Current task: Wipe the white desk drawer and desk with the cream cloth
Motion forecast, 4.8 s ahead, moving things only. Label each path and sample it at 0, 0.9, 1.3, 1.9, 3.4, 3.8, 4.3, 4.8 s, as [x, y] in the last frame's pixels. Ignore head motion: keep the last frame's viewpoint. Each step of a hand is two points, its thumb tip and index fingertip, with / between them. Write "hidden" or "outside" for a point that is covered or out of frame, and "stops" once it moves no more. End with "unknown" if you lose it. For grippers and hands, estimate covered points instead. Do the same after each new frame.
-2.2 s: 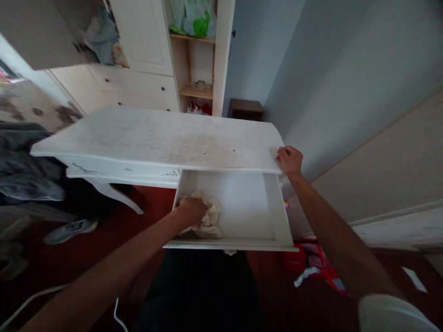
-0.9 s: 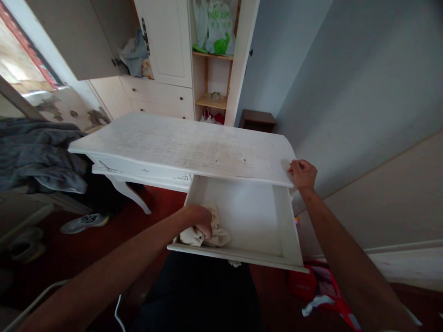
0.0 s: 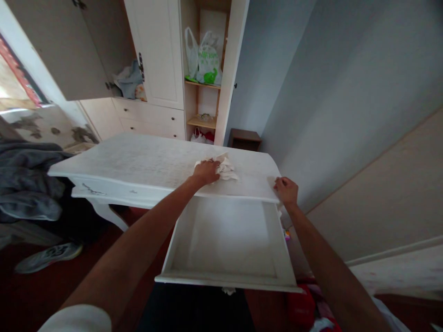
white desk drawer: [229, 243] [229, 243] [229, 243] [230, 243] [227, 208] [228, 205] stops
left hand: [217, 175]/[219, 163] [248, 288]/[248, 295] [225, 302]/[224, 303] [225, 288]/[232, 295] [232, 201]/[234, 210] [230, 196]/[236, 207] [223, 159]/[222, 159] [221, 176]/[219, 169]

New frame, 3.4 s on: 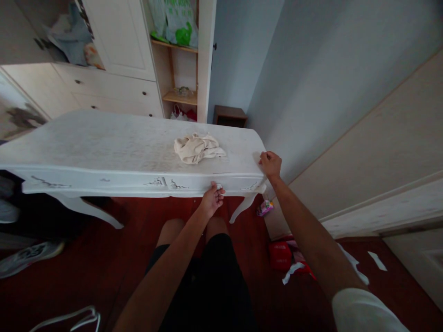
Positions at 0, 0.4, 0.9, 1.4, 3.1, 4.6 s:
cream cloth: [198, 148] [198, 148] [198, 148] [205, 150] [234, 195] hidden
left hand: [218, 179]/[221, 188] [216, 175]/[222, 185] [204, 134]/[203, 135] [204, 155]/[202, 148] [231, 187]/[234, 186] unknown

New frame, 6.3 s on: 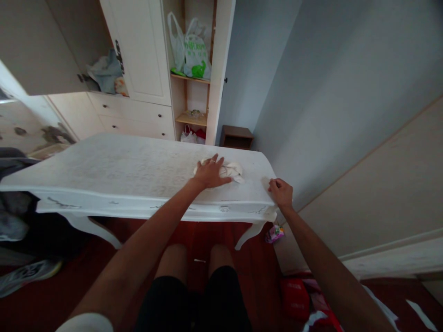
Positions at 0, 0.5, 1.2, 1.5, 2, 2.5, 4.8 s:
white desk drawer: [223, 208] [223, 208] [223, 208] [223, 208] [223, 208] [221, 210] [220, 254]
left hand: [227, 176]/[221, 159] [153, 162]/[150, 152] [157, 166]/[160, 163] [160, 165]/[162, 164] [159, 164]/[161, 164] [158, 164]/[160, 163] [156, 164]/[158, 162]
right hand: [271, 180]/[269, 187] [271, 180]/[269, 187] [271, 181]/[270, 188] [271, 181]/[270, 188] [232, 221]/[232, 227] [227, 205]/[219, 212] [235, 300]/[224, 309]

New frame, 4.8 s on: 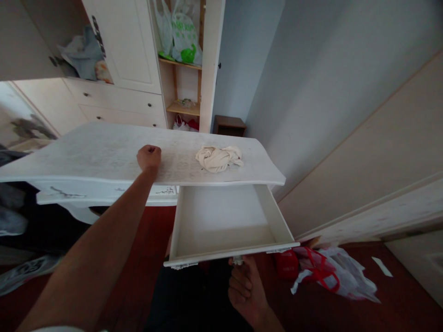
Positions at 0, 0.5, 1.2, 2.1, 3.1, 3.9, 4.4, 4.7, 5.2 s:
cream cloth: [219, 158] [219, 158] [219, 158] [209, 158] [209, 207] [196, 221] [194, 234] [194, 236] [237, 236]
right hand: [242, 257]/[234, 265] [238, 266]/[231, 273] [257, 256]/[242, 258] [209, 161]/[214, 152] [203, 201]/[211, 188] [190, 221]/[184, 213] [191, 242]/[200, 201] [177, 264]/[184, 210] [241, 247]/[222, 234]

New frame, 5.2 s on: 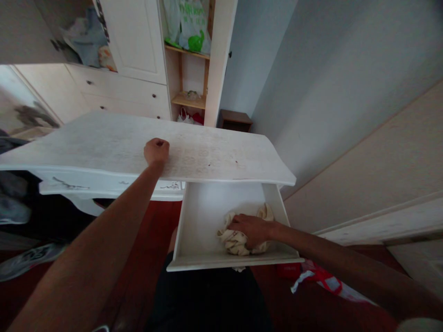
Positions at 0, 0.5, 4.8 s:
cream cloth: [242, 235] [255, 216] [264, 193]
right hand: [247, 247]/[228, 233] [256, 208]/[255, 199] [281, 179]/[282, 166]

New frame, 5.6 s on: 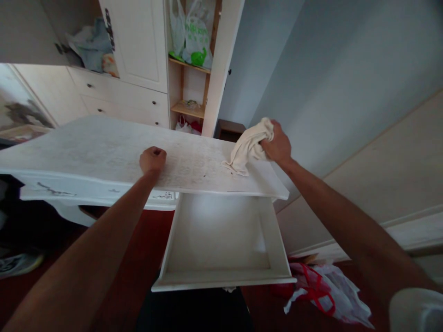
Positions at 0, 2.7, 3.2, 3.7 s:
cream cloth: [249, 145] [239, 171] stops
white desk drawer: [224, 240] [230, 240] [231, 233] [230, 211]
right hand: [262, 138]/[266, 124] [237, 287]/[226, 291] [243, 267]/[232, 273] [236, 223]/[228, 228]

